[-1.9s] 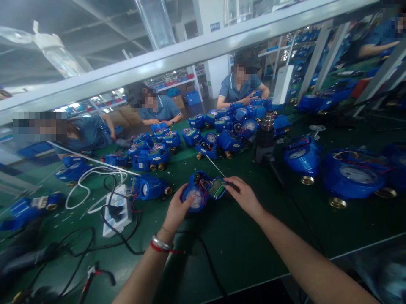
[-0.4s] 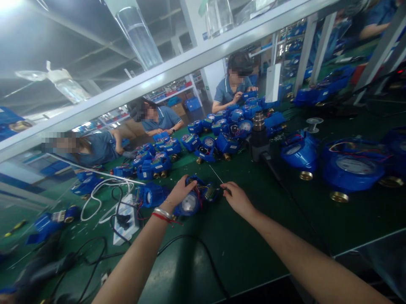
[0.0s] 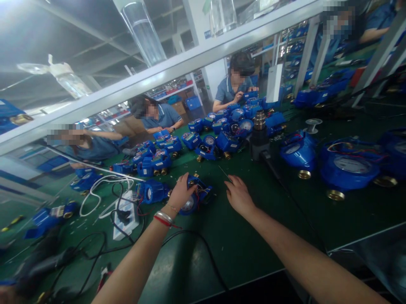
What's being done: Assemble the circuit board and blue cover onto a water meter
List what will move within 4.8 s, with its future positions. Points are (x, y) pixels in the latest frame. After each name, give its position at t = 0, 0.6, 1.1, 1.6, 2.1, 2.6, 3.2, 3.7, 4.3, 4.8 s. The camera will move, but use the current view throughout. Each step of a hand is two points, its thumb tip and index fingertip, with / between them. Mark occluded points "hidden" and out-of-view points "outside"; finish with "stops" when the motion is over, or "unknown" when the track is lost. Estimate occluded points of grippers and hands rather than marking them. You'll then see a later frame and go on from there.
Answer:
blue water meter body: (192, 197) (188, 197) (184, 192) stops
green circuit board in blue holder: (205, 193) (204, 187) (208, 181) (201, 183) (205, 187) (197, 187) (201, 187) (204, 188) (203, 186) hidden
black and grey heat gun: (260, 140) (260, 140) (260, 140) (260, 140) (260, 140) (252, 149) (314, 193) (287, 230) (272, 226) (272, 225)
left hand: (196, 185)/(190, 173) (196, 184)/(188, 172) (207, 186)/(211, 175) (197, 189)/(201, 181) (198, 195)/(199, 191) (189, 191)/(189, 190) (198, 193)/(196, 187) (197, 188)/(198, 184) (197, 189)/(198, 184) unknown
right hand: (229, 192)/(223, 183) (212, 191)/(206, 180) (216, 185)/(206, 176) (212, 186)/(207, 172) (265, 169)/(270, 167) (255, 173)/(256, 176) (299, 223)/(291, 205) (270, 250)/(265, 237) (258, 251)/(256, 244) (257, 250)/(257, 246)

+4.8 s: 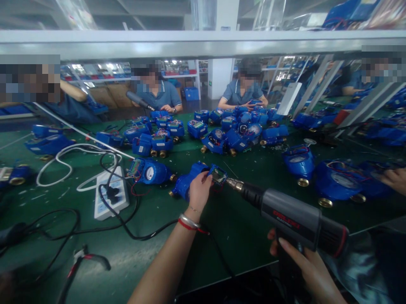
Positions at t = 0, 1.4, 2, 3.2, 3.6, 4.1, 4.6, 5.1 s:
black and grey heat gun: (292, 218) (285, 217) (285, 217) (284, 216) (283, 216) stops
right hand: (280, 238)/(273, 236) (277, 238)/(270, 242) (277, 238)/(269, 240) (277, 237)/(269, 236) (277, 238)/(273, 247) (277, 238)/(273, 247) (276, 239)/(268, 242) (274, 239)/(267, 233)

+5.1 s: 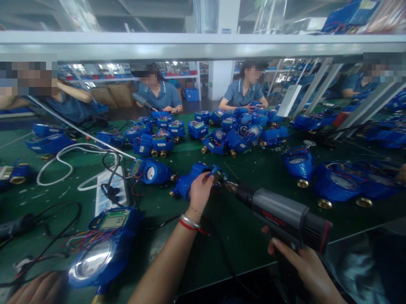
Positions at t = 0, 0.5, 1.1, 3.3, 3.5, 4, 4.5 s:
black and grey heat gun: (281, 215) (281, 215) (281, 216) (276, 177) (274, 173) (264, 167) (260, 166)
right hand: (274, 239)/(267, 233) (274, 240)/(267, 235) (275, 239)/(268, 237) (277, 186)/(266, 188) (271, 178)/(263, 184) (263, 173)/(268, 181) (254, 179)/(253, 172)

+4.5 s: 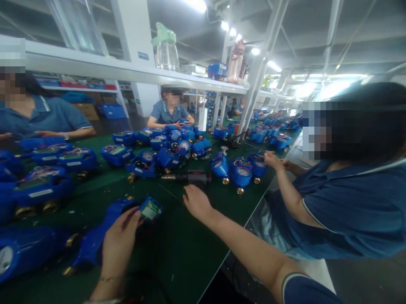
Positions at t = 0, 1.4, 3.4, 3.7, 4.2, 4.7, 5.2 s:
long thin screwdriver: (176, 197) (176, 197) (176, 197) (176, 197) (176, 197) (176, 197) (176, 208)
right hand: (187, 195)/(186, 188) (161, 216)/(165, 207) (162, 220)/(169, 211) (160, 222)/(166, 212) (160, 222)/(160, 213) (162, 218)/(161, 214) (170, 219)/(171, 208)

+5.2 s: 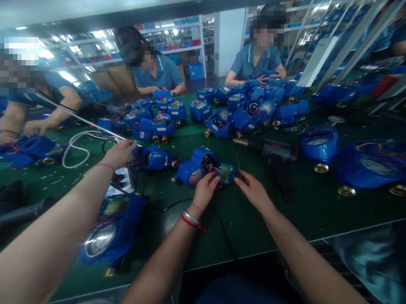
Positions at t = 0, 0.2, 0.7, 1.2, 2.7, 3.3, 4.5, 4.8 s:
blue water meter body: (195, 166) (195, 166) (195, 166) (195, 166) (195, 166) (195, 166) (200, 180) (201, 184)
green circuit board in blue holder: (226, 173) (226, 173) (226, 173) (226, 173) (225, 177) (225, 170) (226, 188) (225, 188)
long thin screwdriver: (240, 171) (254, 179) (250, 204) (251, 207) (245, 183) (232, 170) (242, 180) (241, 184)
left hand: (220, 177)/(220, 173) (220, 177)/(220, 172) (220, 178)/(220, 176) (220, 178)/(221, 175) (217, 176)/(219, 176) (208, 175)/(208, 163) unknown
right hand: (237, 179)/(238, 169) (253, 188)/(255, 173) (258, 215)/(250, 204) (261, 218)/(250, 208) (243, 186)/(243, 180) (228, 176)/(228, 170) (241, 189)/(232, 179) (239, 193)/(232, 183)

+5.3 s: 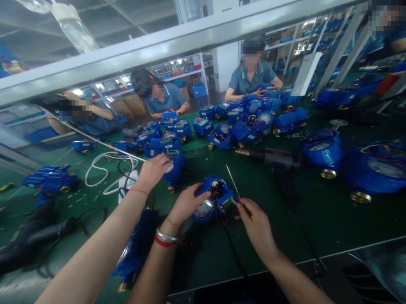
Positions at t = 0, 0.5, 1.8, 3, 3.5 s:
blue water meter body: (207, 200) (205, 197) (203, 193) stops
green circuit board in blue holder: (226, 201) (224, 197) (220, 187) stops
long thin screwdriver: (240, 198) (234, 188) (231, 188) (257, 206) (260, 211)
left hand: (169, 166)/(174, 166) (209, 187)/(208, 183) (215, 182)/(209, 170) (217, 181)/(215, 172) (218, 183)/(217, 173)
right hand: (239, 204)/(234, 200) (233, 193)/(230, 192) (227, 183)/(224, 187) (268, 222)/(257, 206) (274, 228)/(260, 211)

